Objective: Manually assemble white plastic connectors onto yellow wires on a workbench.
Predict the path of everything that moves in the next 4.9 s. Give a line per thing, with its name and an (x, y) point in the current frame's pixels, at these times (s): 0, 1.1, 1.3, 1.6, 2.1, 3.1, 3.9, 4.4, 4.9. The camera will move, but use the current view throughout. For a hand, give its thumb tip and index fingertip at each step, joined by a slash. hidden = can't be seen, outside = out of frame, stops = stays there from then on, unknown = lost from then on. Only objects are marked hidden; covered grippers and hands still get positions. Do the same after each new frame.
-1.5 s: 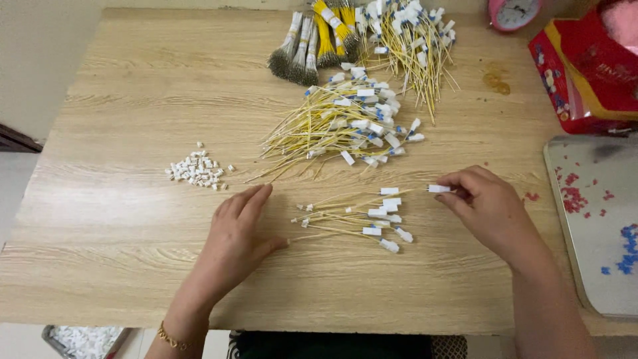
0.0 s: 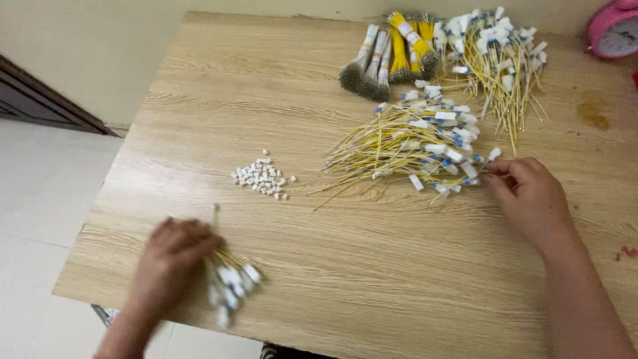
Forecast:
bunch of yellow wires with white connectors on both ends: (225, 269) (169, 216) stops
yellow wire with white and blue plug: (474, 179) (503, 142) (485, 160) (452, 187) (435, 210) (417, 202) (414, 194) (419, 194) (426, 190)
small white plastic connector: hidden hidden hidden hidden hidden hidden hidden (289, 179) (328, 174)
left hand: (209, 255)/(219, 241) (387, 162)/(400, 122) (481, 171)/(475, 107) (439, 193)/(440, 187) (389, 207)/(389, 207) (378, 196)/(382, 189) (376, 192)/(376, 185) (290, 183)/(291, 174) (328, 184)/(320, 177)
right hand: (490, 182)/(491, 173) (522, 124)/(545, 113) (514, 147)/(541, 144) (499, 183)/(517, 182) (410, 209)/(403, 199) (401, 205)/(393, 197) (390, 198)/(388, 195) (397, 191)/(390, 193) (398, 193)/(396, 197)

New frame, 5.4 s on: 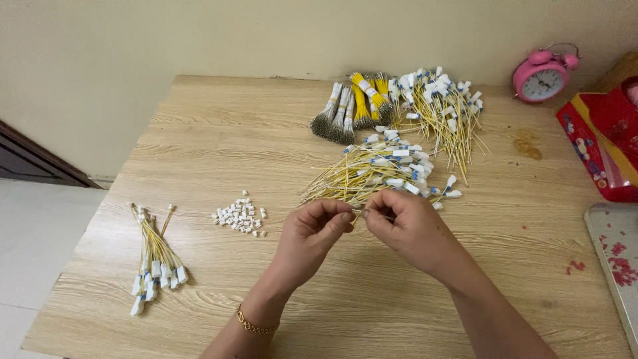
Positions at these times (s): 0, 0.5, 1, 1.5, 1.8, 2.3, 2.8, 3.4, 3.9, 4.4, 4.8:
yellow wire with white and blue plug: (391, 214) (390, 217) (390, 224) (391, 226) (390, 226) (393, 229) (392, 229) (387, 248) (381, 255) stops
yellow wire with white and blue plug: hidden hidden hidden hidden hidden hidden hidden (424, 201) (397, 186) (400, 187) (376, 205)
small white plastic connector: (352, 211) (350, 213) (353, 219) (355, 222) (354, 222) (356, 225) (360, 224) (347, 256) (340, 266) stops
left hand: (350, 217)/(352, 208) (337, 210)/(346, 205) (344, 216)/(354, 211) (346, 221)/(352, 214) (345, 219)/(352, 213) (347, 220)/(356, 216) (351, 221)/(359, 216) (346, 252)/(347, 250) (352, 212)/(355, 203) (352, 201)/(356, 185) (392, 212)/(392, 204)
right hand: (365, 219)/(368, 224) (367, 220)/(369, 225) (368, 225)/(372, 231) (371, 227)/(375, 234) (370, 229)/(376, 231) (370, 229)/(376, 236) (368, 227)/(371, 232) (467, 191)/(463, 184) (427, 182)/(422, 174) (443, 173)/(437, 165) (417, 211)/(411, 202)

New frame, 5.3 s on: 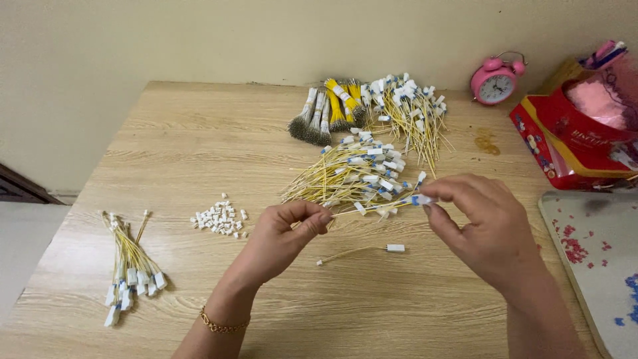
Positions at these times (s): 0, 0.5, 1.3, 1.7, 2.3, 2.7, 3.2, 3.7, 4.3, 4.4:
yellow wire with white and blue plug: (374, 207) (362, 216) (360, 218) (356, 211) (362, 207) (369, 207) (366, 214) (367, 218) stops
small white plastic connector: hidden hidden hidden hidden (225, 197) (219, 187) (326, 209) (327, 213) (332, 215) (332, 216)
left hand: (326, 219)/(332, 223) (336, 226)/(337, 214) (326, 223)/(327, 219) (310, 215)/(307, 199) (225, 202)/(224, 201) (221, 194)/(219, 186) (319, 209)/(324, 199) (321, 215)/(326, 206) stops
right hand: (429, 212)/(425, 192) (352, 218)/(345, 216) (351, 226)/(342, 221) (346, 218)/(342, 217) (349, 210)/(346, 209) (355, 212)/(352, 214) (347, 221)/(350, 222) (348, 222)/(353, 227) stops

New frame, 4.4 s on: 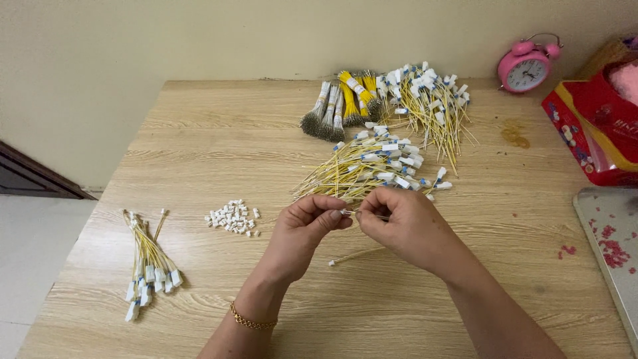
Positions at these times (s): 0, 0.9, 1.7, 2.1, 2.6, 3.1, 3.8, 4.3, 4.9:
yellow wire with white and blue plug: (382, 217) (388, 243) (375, 261) stops
yellow wire with white and blue plug: hidden hidden (332, 158) (338, 192) (380, 200) (377, 210) (383, 209) (374, 206) (379, 208)
small white plastic connector: (344, 211) (350, 234) (328, 265) stops
left hand: (337, 212)/(341, 203) (344, 240)/(352, 236) (318, 219)/(318, 204) (351, 196)/(347, 176) (341, 212)/(343, 208) (345, 211)/(350, 209) (343, 214)/(348, 207) (338, 214)/(327, 187) (261, 235)/(255, 230)
right hand: (362, 220)/(367, 225) (372, 221)/(374, 225) (347, 121)/(342, 130) (364, 181)/(357, 169) (434, 201)/(424, 174) (356, 213)/(352, 207) (357, 212)/(353, 212) (359, 215)/(356, 212) (365, 215)/(364, 213)

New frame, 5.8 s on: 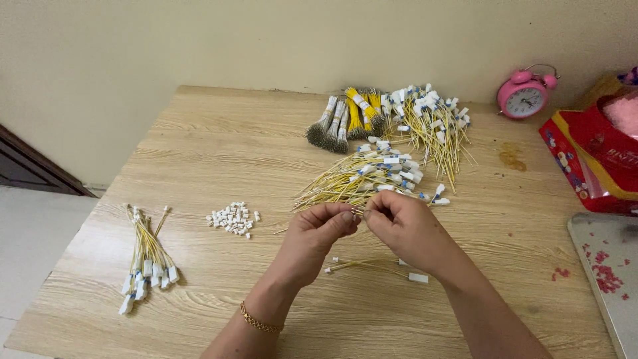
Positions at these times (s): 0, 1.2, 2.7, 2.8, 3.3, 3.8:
yellow wire with white and blue plug: (389, 215) (388, 218) (384, 270) stops
yellow wire with white and blue plug: hidden hidden (338, 186) (341, 188) (383, 198) (382, 214)
small white plastic connector: (354, 211) (351, 214) (333, 267) stops
left hand: (350, 216)/(353, 209) (344, 215)/(349, 209) (331, 243)/(332, 234) (326, 214)/(323, 198) (349, 214)/(355, 214) (353, 217)/(357, 213)
right hand: (367, 219)/(369, 225) (363, 222)/(367, 228) (369, 168)/(361, 167) (378, 166)/(363, 157) (436, 189)/(428, 176) (359, 212)/(354, 211)

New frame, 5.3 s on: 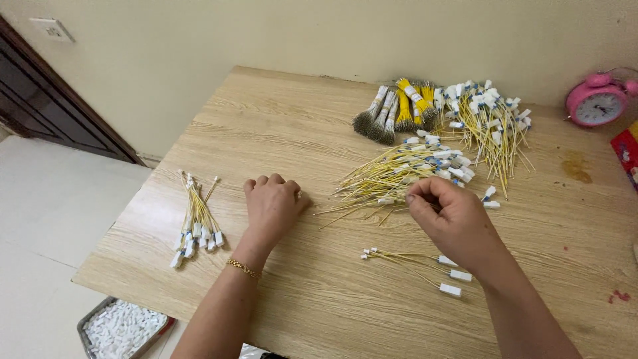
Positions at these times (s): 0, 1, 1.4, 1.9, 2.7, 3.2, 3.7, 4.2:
yellow wire with white and blue plug: (431, 202) (434, 208) (430, 209) (433, 211) (434, 211) (430, 215) (427, 236) (429, 239)
small white plastic connector: (302, 197) (384, 190) (389, 200) (392, 203) (395, 207) (395, 206) (390, 222) hidden
left hand: (304, 199)/(297, 193) (377, 193)/(387, 183) (379, 195)/(392, 192) (381, 197)/(395, 193) (387, 202)/(400, 198) (387, 201)/(399, 196) (387, 222)/(394, 221) (386, 232)/(390, 224)
right hand: (413, 202)/(408, 202) (414, 211)/(411, 213) (413, 209)/(412, 214) (412, 209)/(415, 217) (413, 210)/(417, 219) (405, 212)/(406, 220) (421, 219)/(419, 224) (435, 179)/(436, 178)

